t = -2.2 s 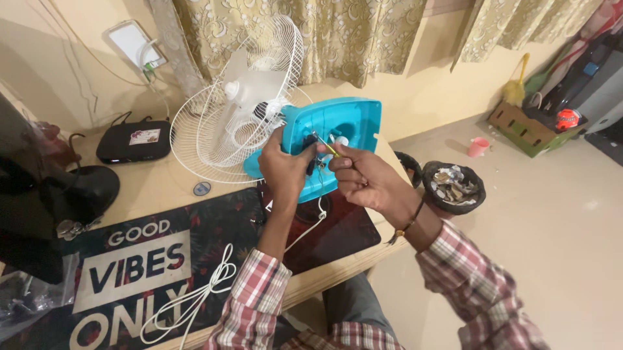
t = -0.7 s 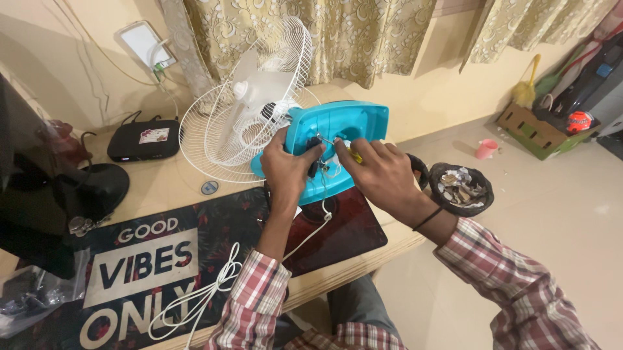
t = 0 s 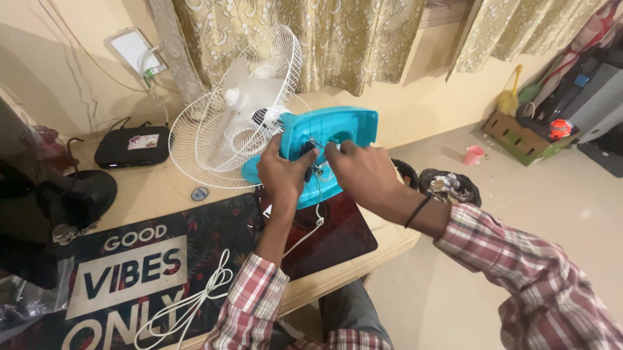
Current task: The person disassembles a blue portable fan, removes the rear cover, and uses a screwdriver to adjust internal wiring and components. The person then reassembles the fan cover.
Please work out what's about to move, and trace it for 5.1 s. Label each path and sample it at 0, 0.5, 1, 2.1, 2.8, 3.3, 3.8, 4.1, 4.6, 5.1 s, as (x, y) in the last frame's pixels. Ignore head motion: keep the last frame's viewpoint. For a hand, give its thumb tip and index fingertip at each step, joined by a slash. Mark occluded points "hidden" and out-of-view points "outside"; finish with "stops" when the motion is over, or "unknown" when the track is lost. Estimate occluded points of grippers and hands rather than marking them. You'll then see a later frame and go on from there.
yellow-handled screwdriver: (337, 149) (328, 151) (330, 150) (319, 151) (324, 151) (338, 145) (330, 154) (326, 154) stops
right hand: (340, 162)/(336, 150) (334, 144)/(324, 159) (337, 165)/(330, 144) (343, 163)/(331, 141) (334, 149)/(328, 167) (341, 153)/(335, 132) (332, 165)/(323, 146) (332, 166)/(321, 146) stops

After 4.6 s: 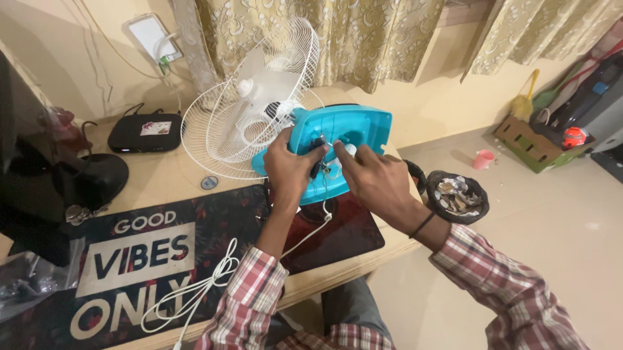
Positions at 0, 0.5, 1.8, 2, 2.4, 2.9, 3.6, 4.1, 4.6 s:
blue and white table fan: (312, 127) (313, 128) (313, 123) (314, 123) (308, 126) (314, 130) (316, 150) stops
yellow-handled screwdriver: (337, 149) (336, 147) (337, 143) (339, 143) (365, 149) (401, 193) (395, 208) stops
left hand: (328, 147)/(308, 133) (328, 148)/(308, 134) (328, 146)/(308, 132) (330, 145)/(308, 131) (316, 136)/(301, 127) (314, 142)/(301, 133) (314, 189)/(298, 175) (315, 197)/(294, 176) (307, 218)/(273, 191)
right hand: (345, 165)/(335, 143) (343, 163)/(334, 141) (350, 161)/(338, 137) (344, 154)/(344, 149) (373, 155)/(358, 156) (393, 198)/(397, 192) (381, 178)/(380, 170) (359, 172)/(359, 167) (369, 165)/(372, 158)

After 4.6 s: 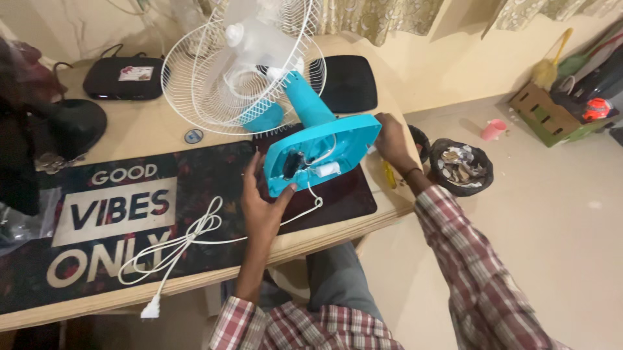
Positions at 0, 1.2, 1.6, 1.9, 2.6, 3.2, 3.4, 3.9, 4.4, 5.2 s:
blue and white table fan: (304, 112) (297, 108) (293, 80) (284, 76) (280, 82) (274, 82) (275, 85) stops
left hand: (294, 186)/(258, 155) (293, 170)/(276, 151) (264, 121)/(228, 105) (250, 118)/(205, 103) (245, 112)/(231, 110) (241, 107)/(223, 104) (237, 109)/(224, 103) (235, 113)/(226, 108) (241, 111)/(219, 90) (242, 112)/(227, 102)
right hand: (370, 132)/(374, 125) (370, 168)/(369, 169) (368, 122)/(358, 129) (364, 128)/(353, 134) (359, 133)/(349, 137) (356, 131)/(346, 137) (358, 133)/(347, 141) (354, 134)/(343, 141) stops

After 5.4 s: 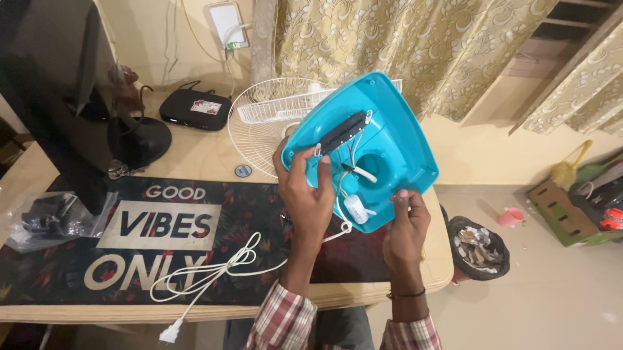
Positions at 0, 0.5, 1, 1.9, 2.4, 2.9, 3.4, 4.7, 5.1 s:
blue and white table fan: (351, 144) (350, 145) (348, 146) (347, 146) (349, 144) (356, 143) (371, 141) (368, 134) (363, 128)
small metal screw: hidden hidden hidden hidden hidden hidden (399, 174) (353, 150) (345, 144)
left hand: (325, 158)/(317, 147) (319, 155)/(314, 152) (323, 162)/(315, 158) (318, 161)/(315, 145) (321, 160)/(317, 145) (330, 161)/(323, 141) (349, 154)/(336, 131) (347, 151)/(334, 129) (346, 152)/(339, 132)
right hand: (405, 191)/(394, 200) (401, 190)/(392, 198) (401, 190)/(390, 200) (403, 191)/(392, 199) (405, 191)/(394, 198) (407, 195)/(402, 196) (412, 179)/(408, 169) (358, 151)/(358, 145) (353, 152)/(352, 140)

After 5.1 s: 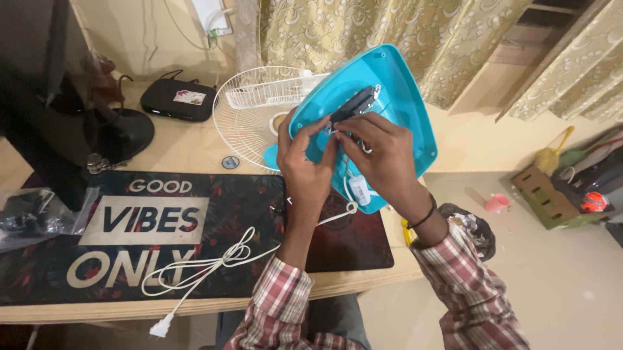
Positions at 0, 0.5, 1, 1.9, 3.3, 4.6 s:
blue and white table fan: (350, 113) (349, 110) (350, 105) (351, 105) (357, 107) (367, 120)
left hand: (334, 137)/(326, 117) (335, 136)/(327, 116) (340, 139)/(328, 116) (336, 140)/(328, 114) (343, 139)/(337, 117) (348, 139)/(335, 110)
right hand: (341, 137)/(339, 125) (335, 136)/(336, 126) (342, 142)/(340, 131) (328, 136)/(335, 129) (341, 146)/(340, 138) (445, 174)/(448, 185)

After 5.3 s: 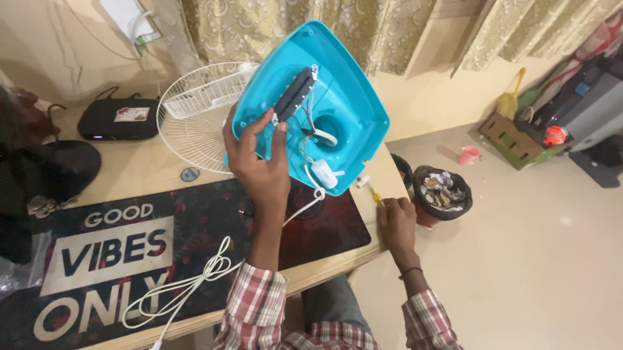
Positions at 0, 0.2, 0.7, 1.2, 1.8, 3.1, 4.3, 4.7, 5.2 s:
blue and white table fan: (302, 105) (299, 105) (299, 106) (297, 107) (297, 108) (290, 110) (289, 113) (292, 115) (296, 112)
yellow-handled screwdriver: (377, 197) (390, 190) (330, 147) (315, 148) (308, 147) (303, 140) (299, 145) stops
left hand: (283, 124)/(271, 111) (283, 125)/(271, 111) (283, 126)/(273, 113) (282, 128)/(271, 113) (284, 131)/(273, 114) (289, 134)/(278, 117) (292, 135)/(281, 119) stops
right hand: (381, 206)/(384, 203) (397, 197)/(399, 195) (343, 154)/(338, 137) (316, 153)/(317, 132) (311, 154)/(317, 139) (313, 129)/(317, 131) (309, 140)/(323, 132) (330, 158)/(327, 148) (322, 157)/(313, 137)

